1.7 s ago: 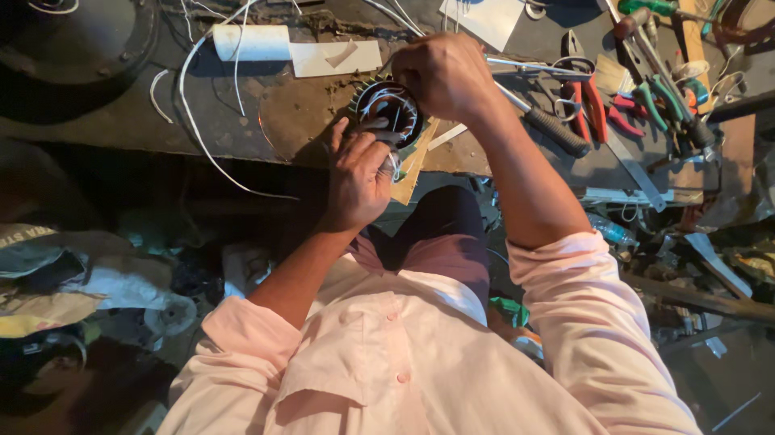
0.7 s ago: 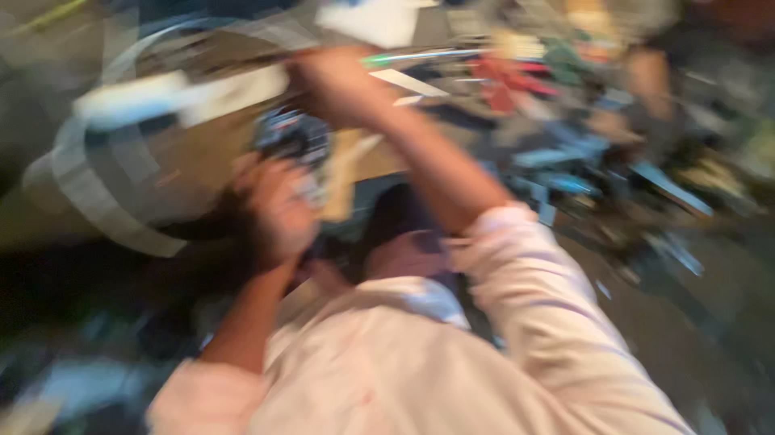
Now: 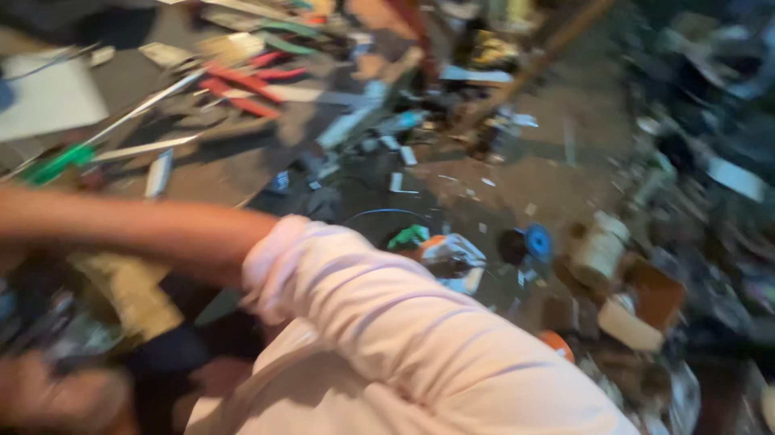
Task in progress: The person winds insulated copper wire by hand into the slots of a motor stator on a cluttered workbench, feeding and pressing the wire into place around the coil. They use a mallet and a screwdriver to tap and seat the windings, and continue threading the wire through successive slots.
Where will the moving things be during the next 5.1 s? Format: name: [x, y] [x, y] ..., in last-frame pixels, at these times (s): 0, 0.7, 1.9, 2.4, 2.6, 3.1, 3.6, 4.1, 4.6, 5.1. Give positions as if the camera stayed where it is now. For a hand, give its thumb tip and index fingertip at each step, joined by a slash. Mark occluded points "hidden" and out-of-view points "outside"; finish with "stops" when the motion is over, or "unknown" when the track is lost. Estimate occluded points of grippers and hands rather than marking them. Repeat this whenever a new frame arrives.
green finned motor stator: [25, 294] [20, 290] [22, 293] [8, 298] [2, 298] [5, 294] stops
thin copper wire piece: hidden hidden hidden [60, 277] [68, 293] [66, 305] [82, 318] outside outside outside
white lead wires and binding cord: hidden [87, 325] [84, 331] [61, 336] [46, 335] [72, 326] [84, 336] [65, 328] [74, 328] [76, 328]
left hand: [88, 337]/[78, 332] [74, 324]/[63, 317] [64, 326]/[65, 319] [33, 329]/[46, 316] [28, 325]/[43, 312] [61, 321]/[61, 320] [57, 338]/[62, 323] [52, 331]/[52, 322] [51, 328]/[63, 327] [60, 327]/[58, 322]
right hand: [15, 247]/outside outside outside [78, 256]/[81, 254] [85, 280]/[82, 276] [87, 301]/[69, 302] [142, 294]/[90, 312] [9, 218]/outside [10, 232]/outside [8, 253]/outside

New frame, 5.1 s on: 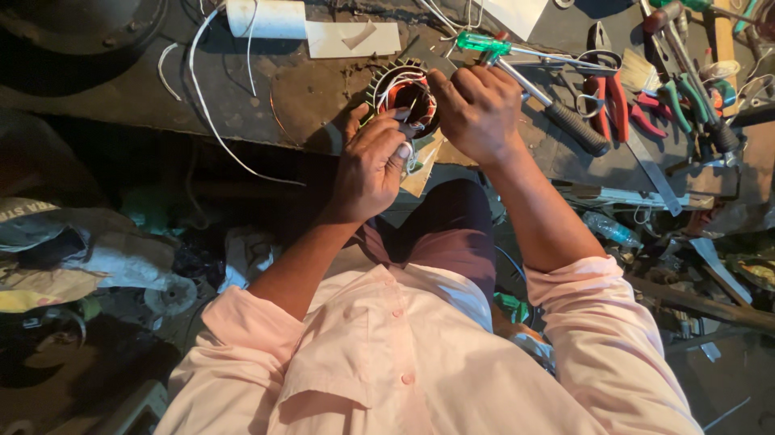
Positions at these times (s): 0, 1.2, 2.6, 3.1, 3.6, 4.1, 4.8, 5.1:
green finned motor stator: [403, 101] [402, 102] [416, 102] [408, 109] [390, 118] stops
white lead wires and binding cord: [408, 153] [410, 156] [411, 132] [393, 71] stops
left hand: [406, 145]/[406, 141] [407, 146]/[402, 145] [408, 126]/[405, 124] outside/[422, 18] outside/[398, 18] outside/[397, 25] outside/[397, 29] outside/[397, 28]
right hand: [436, 83]/[432, 71] [425, 77]/[430, 68] [437, 86]/[443, 58] [489, 46]/[493, 24] [408, 99]/[409, 110] [407, 97]/[412, 105] [410, 100]/[411, 101] [413, 101]/[405, 103]

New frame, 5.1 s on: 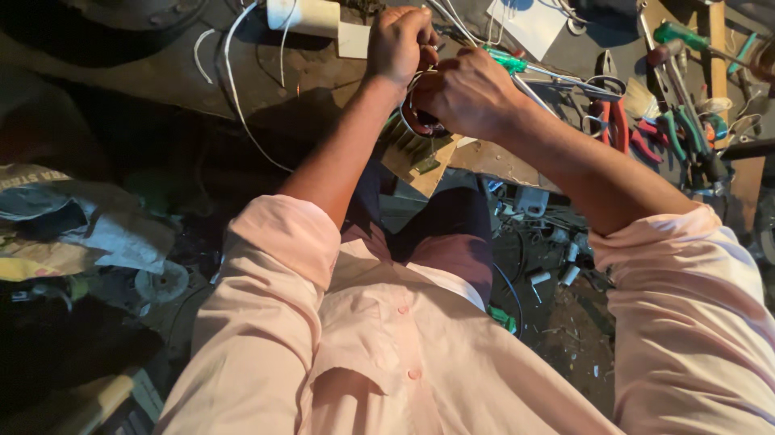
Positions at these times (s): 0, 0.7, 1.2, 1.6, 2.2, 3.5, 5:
green finned motor stator: [414, 121] [429, 110] [429, 110] [429, 110] [429, 110] [439, 112] [431, 110]
white lead wires and binding cord: [418, 77] [432, 81] [424, 100] [432, 87] [446, 62] [442, 59] [436, 104]
left hand: [425, 5]/[425, 39] [433, 9]/[432, 40] [468, 15]/[460, 30] [464, 13]/[461, 36] [421, 73]/[424, 59] [426, 88]/[432, 84] [425, 94]/[435, 84]
right hand: [434, 107]/[426, 108] [442, 292]/[435, 280] [460, 76]/[453, 63] [446, 68]/[444, 60] [448, 52]/[446, 54] [438, 53]/[452, 58] [435, 132]/[432, 131]

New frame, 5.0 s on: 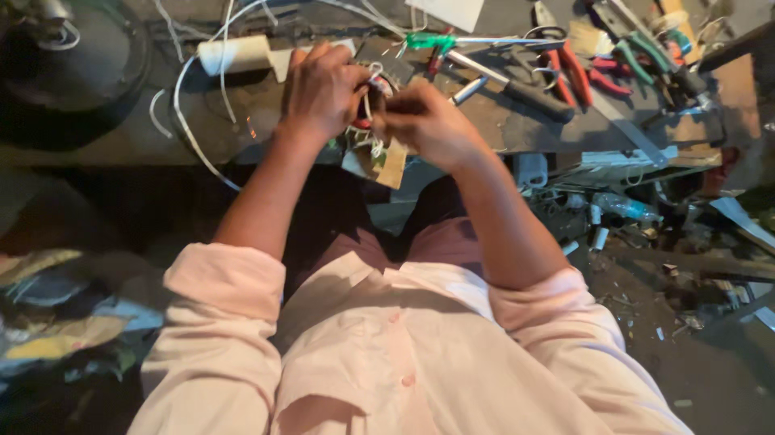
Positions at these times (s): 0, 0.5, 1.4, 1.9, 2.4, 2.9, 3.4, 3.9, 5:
red-tipped mallet: [504, 81] [504, 81] [504, 81] [504, 81] [496, 76] [450, 59] [452, 37] [434, 59] [418, 65]
white lead wires and binding cord: [371, 94] [361, 127] [365, 125] [373, 138] [374, 133] [383, 138] [387, 140] [388, 141] [420, 32]
left hand: [361, 89]/[367, 77] [360, 80]/[368, 69] [351, 108]/[364, 85] [369, 111]/[368, 110] [376, 118]/[378, 120] [389, 122]/[382, 122] [393, 128]/[388, 129] [394, 125]/[386, 128] [424, 2]/[420, 35]
right hand: [373, 120]/[374, 120] [351, 144]/[356, 147] [341, 181]/[348, 181] [392, 181]/[394, 182] [498, 83]/[500, 72] [480, 74]/[444, 38] [474, 59]/[449, 26] [476, 85]/[436, 46] [446, 71]/[408, 88]

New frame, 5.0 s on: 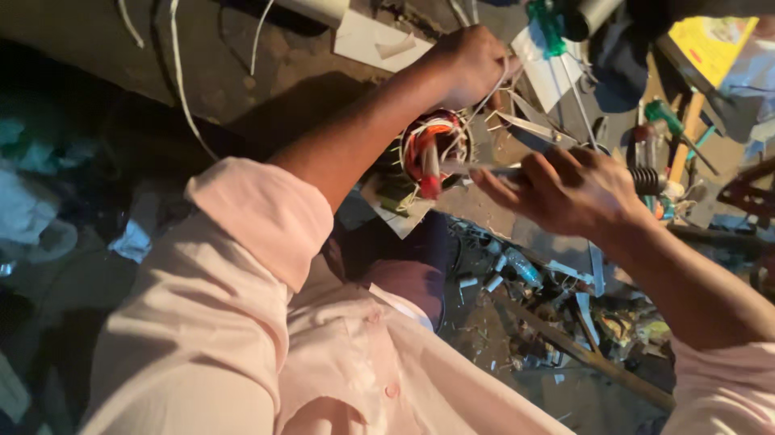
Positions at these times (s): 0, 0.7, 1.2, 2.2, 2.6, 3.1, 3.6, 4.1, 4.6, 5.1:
green finned motor stator: [430, 149] [430, 149] [430, 149] [419, 137] [420, 135] [422, 137] [421, 137] [422, 136] [407, 127] [407, 126]
red-tipped mallet: [515, 176] [525, 189] [520, 169] [543, 214] [554, 231] stops
long green-handled screwdriver: [567, 73] [567, 73] [567, 73] [567, 73] [558, 76] [722, 258] [625, 226] [578, 175] [488, 179] [467, 171]
white lead wires and binding cord: [496, 85] [479, 94] [481, 74] [453, 199] [459, 193] [464, 199] [465, 200] [466, 200] hidden hidden
left hand: [521, 60]/[494, 86] [520, 62]/[495, 80] [513, 42]/[496, 65] [459, 191]/[447, 196] [462, 185]/[448, 189] [464, 194]/[453, 193] [463, 198]/[454, 196] [465, 200]/[464, 192] [471, 194]/[460, 192] [467, 190]/[467, 184]
right hand: [515, 167]/[474, 168] [530, 188]/[476, 181] [521, 177]/[512, 134] [509, 194]/[526, 186] [559, 90]/[563, 88] [638, 214]/[631, 197] [540, 187]/[540, 173] [504, 149]/[505, 139] [463, 153]/[470, 154] [445, 168]/[451, 151]

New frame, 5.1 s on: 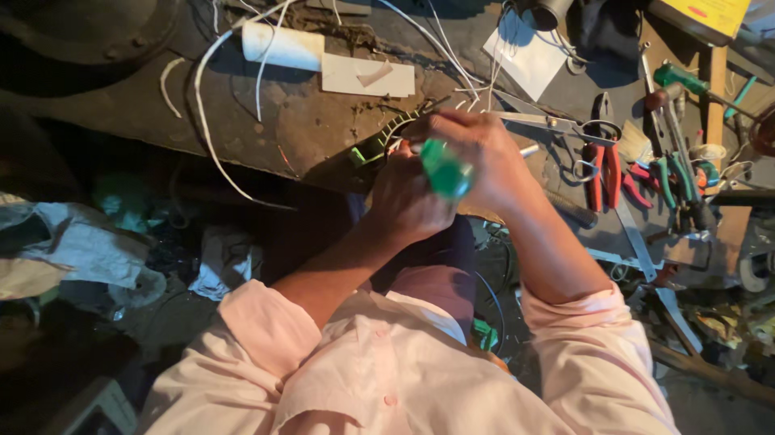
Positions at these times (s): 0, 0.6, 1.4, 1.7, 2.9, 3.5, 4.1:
green finned motor stator: [392, 135] [387, 140] [414, 166] [418, 163] [417, 151] stops
long green-handled screwdriver: [438, 161] [407, 181] [517, 225] stops
thin copper wire piece: hidden hidden hidden hidden [451, 195] [429, 206] [463, 129]
white lead wires and binding cord: hidden hidden [448, 125] [464, 181] [417, 225] [415, 222] [410, 207]
left hand: [454, 181]/[452, 175] [462, 178]/[455, 174] [461, 92]/[443, 110] [452, 100]/[424, 117] [421, 191]/[426, 183] [410, 201]/[417, 201] [416, 198]/[420, 186]
right hand: [429, 165]/[429, 148] [429, 170]/[413, 137] [468, 155]/[477, 111] [504, 285]/[508, 238] [456, 203]/[458, 202] [439, 225]/[437, 217] [476, 140]/[473, 130]

